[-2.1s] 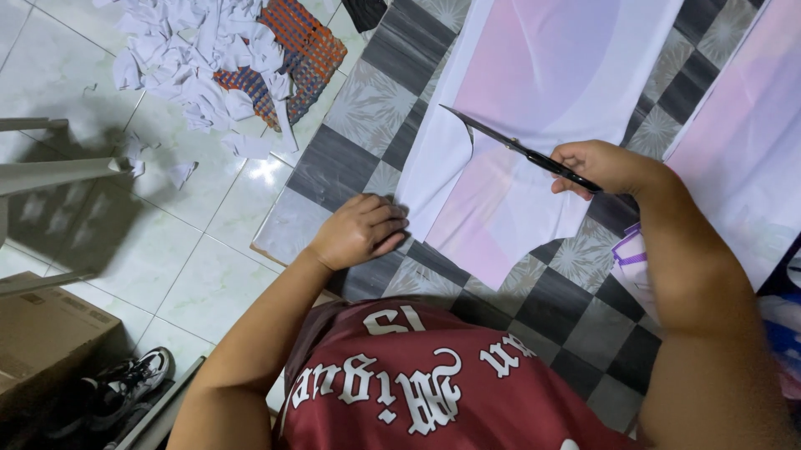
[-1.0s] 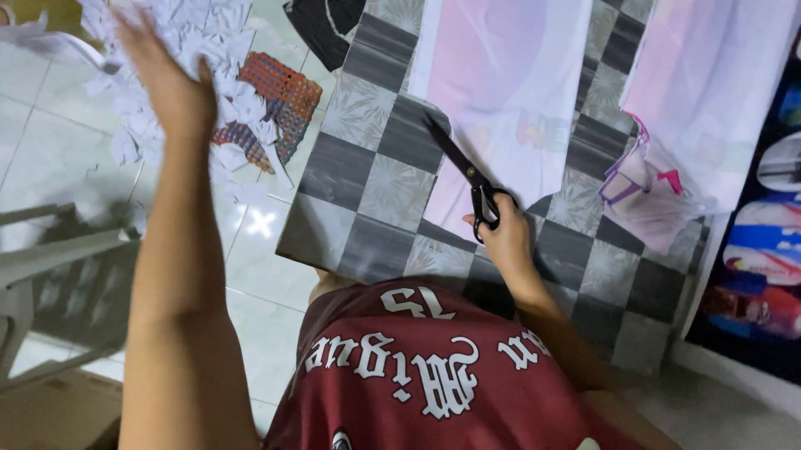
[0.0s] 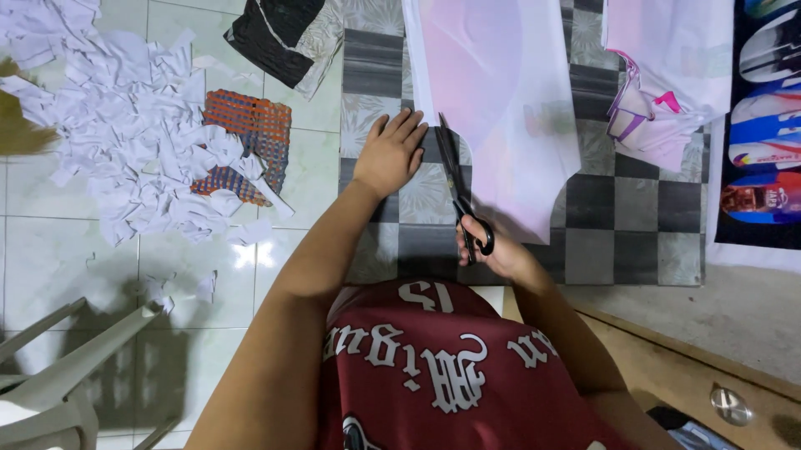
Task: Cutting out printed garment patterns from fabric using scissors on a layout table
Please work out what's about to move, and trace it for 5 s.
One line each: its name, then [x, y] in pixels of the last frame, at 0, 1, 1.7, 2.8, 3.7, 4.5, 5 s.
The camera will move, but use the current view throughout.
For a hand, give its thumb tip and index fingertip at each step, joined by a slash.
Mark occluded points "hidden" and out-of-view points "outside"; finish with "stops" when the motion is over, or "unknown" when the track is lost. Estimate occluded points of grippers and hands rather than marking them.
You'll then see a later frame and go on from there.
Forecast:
black scissors: [458, 200] [448, 168] [443, 141] [440, 95] [433, 65] [433, 33] outside
right hand: [461, 215]/[456, 231] [444, 182]/[445, 201] [440, 157]/[443, 179] [436, 105]/[439, 135] [428, 72]/[434, 105] [427, 38]/[434, 74] outside/[425, 44]

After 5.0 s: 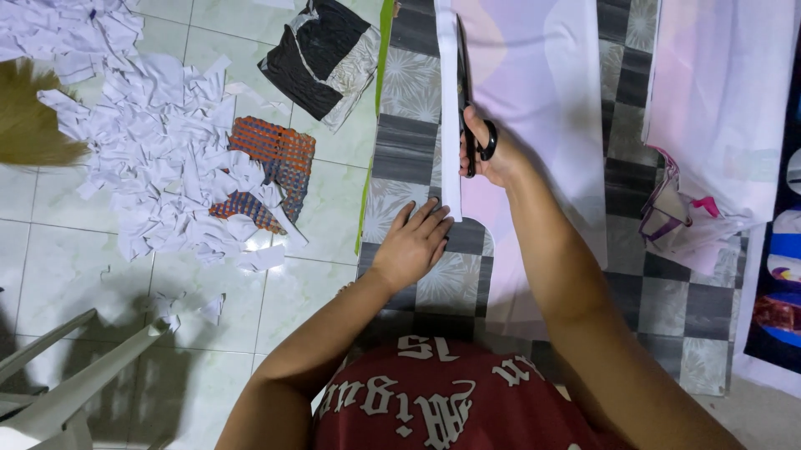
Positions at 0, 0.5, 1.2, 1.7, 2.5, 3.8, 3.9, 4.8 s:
black scissors: [467, 104] [467, 91] [466, 70] [464, 57] [459, 25] [468, 211] [455, 227] [450, 238]
long white fabric strip: [449, 110] [449, 110] [449, 110] [449, 110] [449, 110] [209, 216] hidden hidden
left hand: [446, 240]/[452, 221] [446, 240]/[452, 222] [446, 240]/[450, 223] [446, 240]/[449, 222] [445, 238]/[448, 221] [127, 302]/[126, 286] [99, 336]/[79, 319] [164, 129]/[169, 93]
right hand: [465, 107]/[459, 142] [467, 90]/[460, 127] [464, 66]/[461, 100] [459, 53]/[463, 90] [457, 16]/[461, 59] [458, 253]/[475, 249] [449, 275]/[466, 263] [470, 242]/[477, 247]

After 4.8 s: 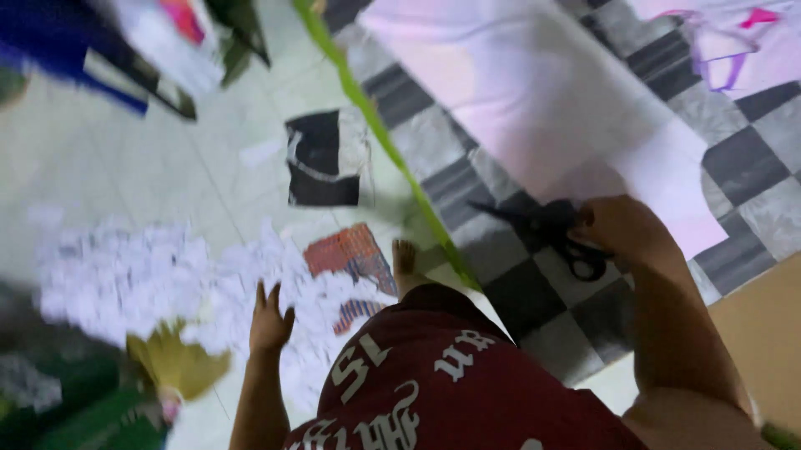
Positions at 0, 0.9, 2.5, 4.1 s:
pale pink folded garment panel: [557, 106] [517, 60] outside outside
left hand: [290, 306]/[276, 279] outside unknown
right hand: [573, 223]/[581, 221] [673, 146]/[677, 149] outside outside

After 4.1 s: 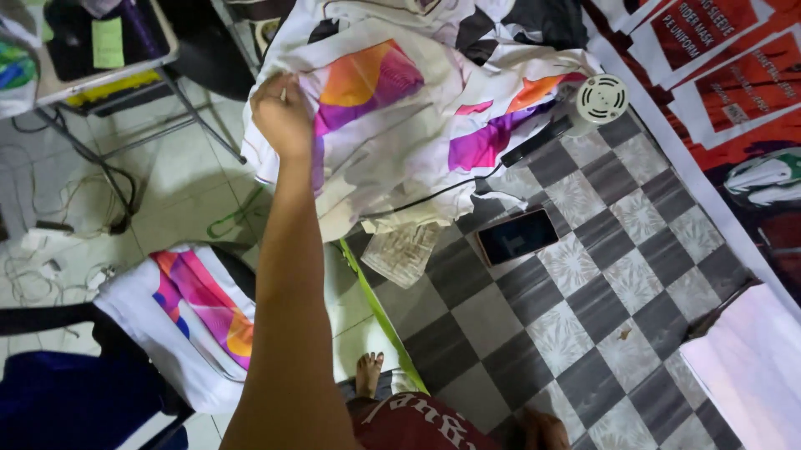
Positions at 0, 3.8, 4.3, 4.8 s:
colorful MEDIC printed fabric: [376, 125] outside outside outside
left hand: [292, 79]/[291, 76] outside unknown

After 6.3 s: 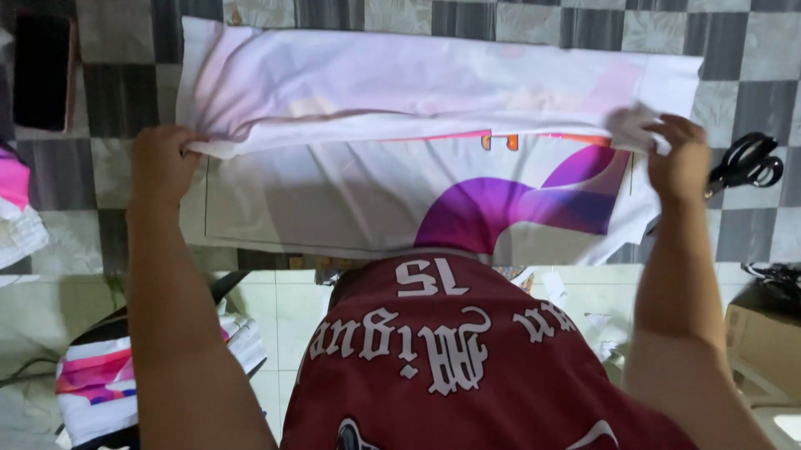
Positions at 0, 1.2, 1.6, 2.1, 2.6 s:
colorful MEDIC printed fabric: [432, 148] [424, 148] [427, 139] [445, 116] [437, 124]
left hand: [199, 149]/[205, 133] [215, 162]/[213, 135] [226, 88]/[219, 54] [252, 53]/[238, 16] [226, 125]/[226, 100]
right hand: [654, 143]/[643, 124] [627, 127]/[638, 100] [637, 74]/[644, 46] [658, 60]/[682, 31] [639, 129]/[633, 109]

